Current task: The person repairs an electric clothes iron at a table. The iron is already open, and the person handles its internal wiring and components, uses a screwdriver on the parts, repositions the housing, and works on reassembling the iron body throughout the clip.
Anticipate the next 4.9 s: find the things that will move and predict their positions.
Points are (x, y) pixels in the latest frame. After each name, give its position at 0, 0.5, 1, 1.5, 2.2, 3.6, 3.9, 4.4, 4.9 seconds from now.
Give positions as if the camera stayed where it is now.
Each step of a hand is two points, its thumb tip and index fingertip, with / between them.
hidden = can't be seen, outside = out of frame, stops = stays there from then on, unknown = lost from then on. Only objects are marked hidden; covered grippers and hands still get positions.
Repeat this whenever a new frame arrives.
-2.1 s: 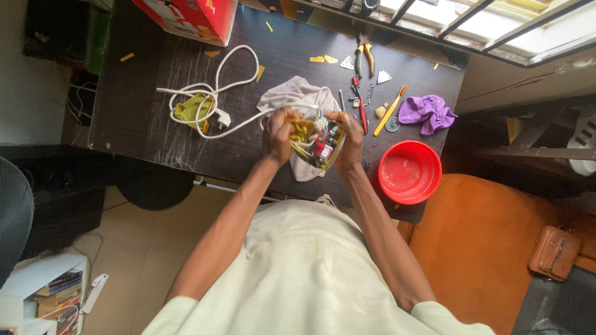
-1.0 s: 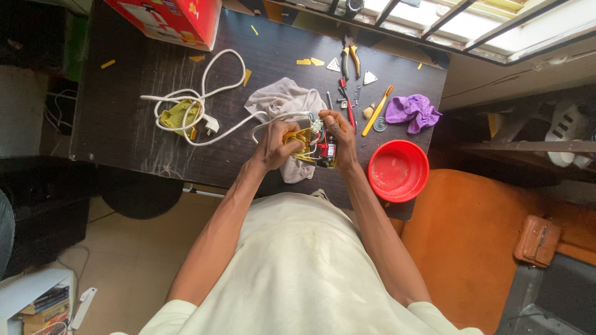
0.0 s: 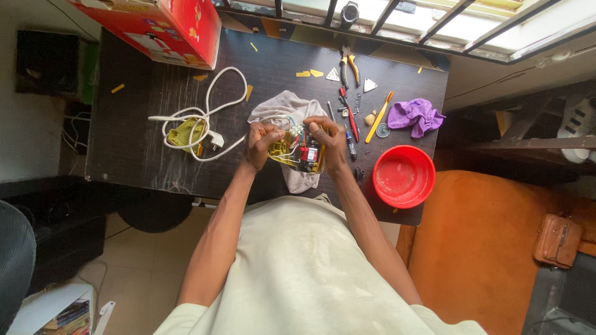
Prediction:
yellow and grey clothes iron: (298, 148) (308, 150) (312, 150) (310, 148) (311, 145) (320, 137) (311, 135) (315, 141) (296, 124)
left hand: (281, 131)/(278, 146) (294, 133)/(287, 149) (300, 137)/(294, 151) (295, 132)/(286, 148) (300, 129)/(295, 132) (309, 109)/(306, 104) (277, 122)/(282, 151) (284, 115)/(295, 126) (305, 113)/(307, 118)
right hand: (309, 125)/(303, 122) (327, 116)/(309, 121) (341, 113)/(312, 119) (333, 107)/(313, 116) (334, 107)/(315, 115) (340, 101)/(323, 111) (342, 98)/(331, 118) (341, 107)/(327, 114) (322, 132)/(303, 128)

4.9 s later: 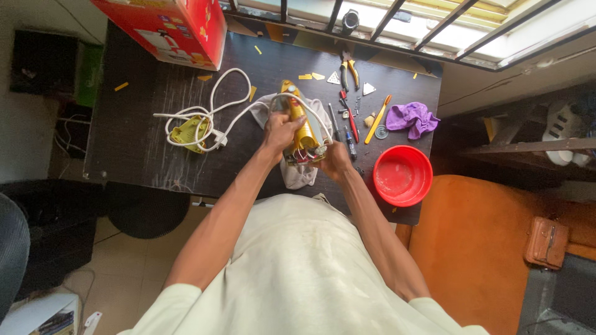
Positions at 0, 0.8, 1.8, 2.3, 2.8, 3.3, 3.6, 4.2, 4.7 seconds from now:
black-handled screwdriver: (333, 122) (333, 122) (333, 122) (333, 122) (344, 129) (373, 156) (365, 164) (356, 172) (336, 185)
left hand: (307, 114)/(308, 120) (309, 129)/(305, 128) (291, 163)/(279, 150) (296, 168)/(287, 125) (293, 170)/(286, 146) (316, 159)/(305, 166) (311, 165)/(306, 168) (306, 162)/(297, 166) (309, 163)/(300, 165)
right hand: (323, 134)/(304, 129) (321, 154)/(315, 147) (297, 171)/(296, 179) (344, 141)/(350, 136) (334, 137)/(340, 137) (354, 149)/(341, 139) (351, 151)/(345, 154) (330, 151)/(327, 145) (331, 159)/(332, 154)

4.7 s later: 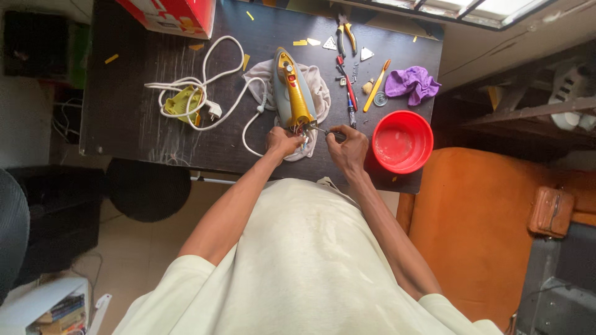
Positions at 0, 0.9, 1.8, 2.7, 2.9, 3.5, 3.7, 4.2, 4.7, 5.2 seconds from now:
yellow and grey clothes iron: (292, 91) (298, 91) (294, 93) (298, 92) stops
black-handled screwdriver: (330, 133) (331, 135) (327, 129) (311, 141) (309, 141) (311, 136) (311, 135) (312, 133) hidden hidden
left hand: (307, 137)/(299, 139) (305, 140)/(300, 138) (313, 151)/(306, 144) (302, 144)/(302, 140) (297, 145)/(297, 142) (291, 142)/(290, 140) (292, 141)/(290, 139) (292, 139)/(290, 136) (297, 136)/(289, 119) (295, 102)/(304, 108)
right hand: (329, 130)/(331, 125) (329, 132)/(331, 127) (315, 121)/(315, 118) (301, 140)/(300, 129) (299, 138)/(299, 128) (301, 128)/(304, 120) (300, 126)/(303, 118) (301, 125)/(305, 120) (301, 127)/(311, 121) (305, 129)/(317, 132)

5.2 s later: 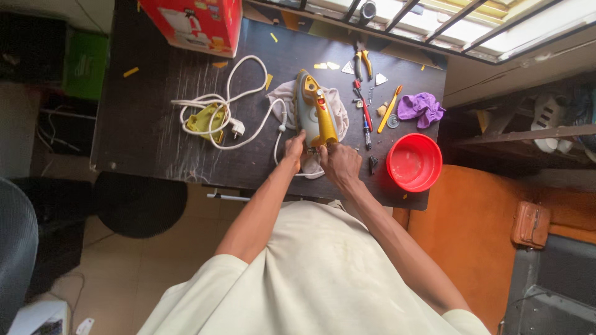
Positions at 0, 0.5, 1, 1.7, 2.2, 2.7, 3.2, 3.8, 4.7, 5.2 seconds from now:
yellow and grey clothes iron: (315, 112) (310, 105) (313, 98) (319, 110) (321, 112) (320, 111) (317, 111) (317, 112) (315, 110) (313, 109)
black-handled screwdriver: hidden hidden hidden (322, 147) (328, 147) (325, 143) (321, 141) (321, 142) (321, 138) (321, 131)
left hand: (308, 120)/(313, 125) (290, 101)/(311, 117) (294, 105)/(311, 107) (308, 104)/(316, 113) (313, 101)/(317, 109) (310, 98)/(323, 106) (307, 99)/(317, 106) (309, 102)/(315, 112) (306, 104)/(309, 115) (302, 100)/(312, 111)
right hand: (319, 147)/(328, 149) (323, 129)/(331, 137) (321, 128)/(329, 136) (317, 143)/(315, 153) (330, 151)/(328, 152) (324, 143)/(327, 146) (321, 143)/(323, 144) (322, 138)/(323, 149) (318, 140)/(326, 144) (318, 138)/(328, 131)

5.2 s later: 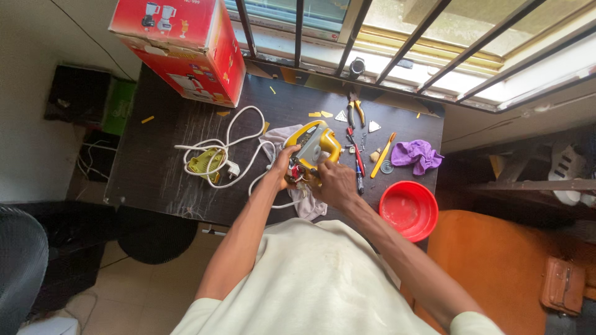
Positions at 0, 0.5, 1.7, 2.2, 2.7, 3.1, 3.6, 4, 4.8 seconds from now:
right hand: (312, 180)/(323, 173) (313, 180)/(322, 176) (310, 175)/(313, 167) (311, 171)/(312, 165) (309, 167)/(312, 165) (311, 165)/(319, 154) (310, 169)/(320, 151) (316, 173)/(325, 146) (317, 174)/(326, 150)

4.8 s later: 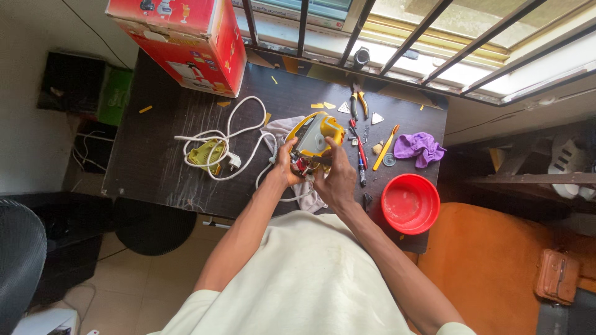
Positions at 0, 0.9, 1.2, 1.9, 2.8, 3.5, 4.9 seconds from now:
black-handled screwdriver: (319, 160) (338, 167) (317, 170) (321, 179) (325, 186) (359, 187) (374, 170)
left hand: (296, 134)/(318, 141) (298, 132)/(321, 139) (300, 131)/(325, 141) (304, 133)/(323, 141) (303, 134)/(322, 143) (291, 139)/(311, 144) (283, 141)/(300, 149)
right hand: (319, 166)/(328, 142) (333, 162)/(337, 161) (322, 177)/(324, 169) (324, 177)/(320, 179) (324, 178)/(320, 184) (357, 176)/(353, 173) (368, 165)/(374, 168)

